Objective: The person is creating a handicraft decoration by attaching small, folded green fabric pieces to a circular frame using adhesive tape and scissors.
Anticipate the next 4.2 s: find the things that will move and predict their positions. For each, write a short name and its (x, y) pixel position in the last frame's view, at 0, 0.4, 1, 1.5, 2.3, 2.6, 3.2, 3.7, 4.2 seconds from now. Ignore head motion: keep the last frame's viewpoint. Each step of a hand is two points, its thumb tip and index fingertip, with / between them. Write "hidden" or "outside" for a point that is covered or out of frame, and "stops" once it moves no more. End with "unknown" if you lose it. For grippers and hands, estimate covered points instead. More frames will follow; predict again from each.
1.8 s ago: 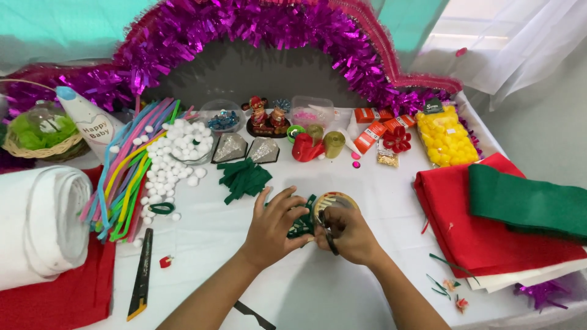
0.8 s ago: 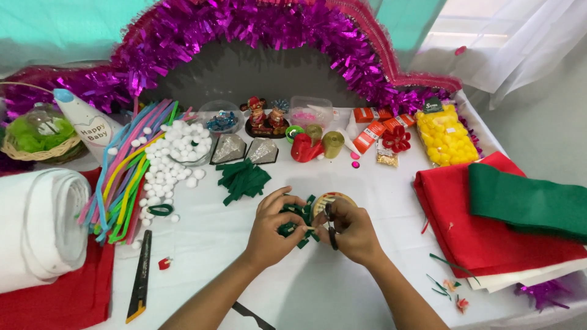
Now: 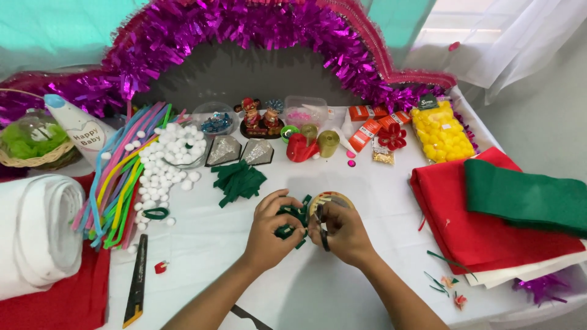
black-handled scissors: (322, 226) (322, 227) (321, 227) (321, 228) (338, 216) (329, 220) (338, 212) (326, 218) (351, 203)
left hand: (303, 229)/(300, 232) (304, 230)/(301, 234) (305, 231)/(302, 235) (305, 232)/(300, 236) (280, 211)/(280, 217) (292, 217)/(290, 223) (295, 225)/(296, 227) stops
right hand: (312, 230)/(317, 225) (310, 235)/(317, 226) (307, 237)/(313, 225) (311, 235)/(318, 230) (324, 220)/(328, 213) (311, 225)/(316, 216) (333, 214)/(344, 219) (331, 233)/(330, 222) (339, 225)/(351, 195)

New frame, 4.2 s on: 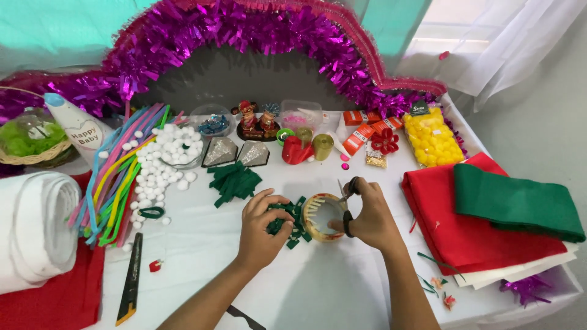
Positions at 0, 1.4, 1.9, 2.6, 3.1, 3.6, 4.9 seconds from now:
roll of yellowish adhesive tape: (324, 217) (302, 237) (294, 232) (291, 243) (279, 224) (302, 234) (301, 235)
black-handled scissors: (346, 204) (342, 221) (334, 243) (329, 250) (329, 259) (375, 224) (302, 204)
left hand: (289, 221)/(291, 225) (288, 217)/(281, 217) (287, 213)/(283, 207) (293, 219)/(289, 209) (274, 203)/(267, 192) (291, 216)/(281, 217) (307, 237)/(312, 229)
right hand: (335, 226)/(346, 196) (323, 256)/(310, 198) (316, 228)/(327, 234) (320, 231)/(321, 235) (317, 243)/(316, 245) (350, 222)/(365, 220) (318, 215)/(321, 213)

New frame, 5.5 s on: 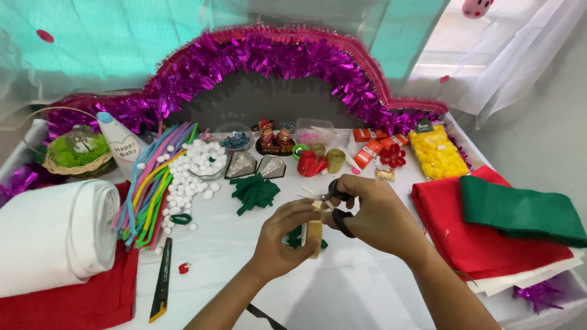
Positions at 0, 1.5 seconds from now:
black-handled scissors: (330, 204) (337, 217)
right hand: (325, 218)/(337, 209) (337, 238)/(351, 219)

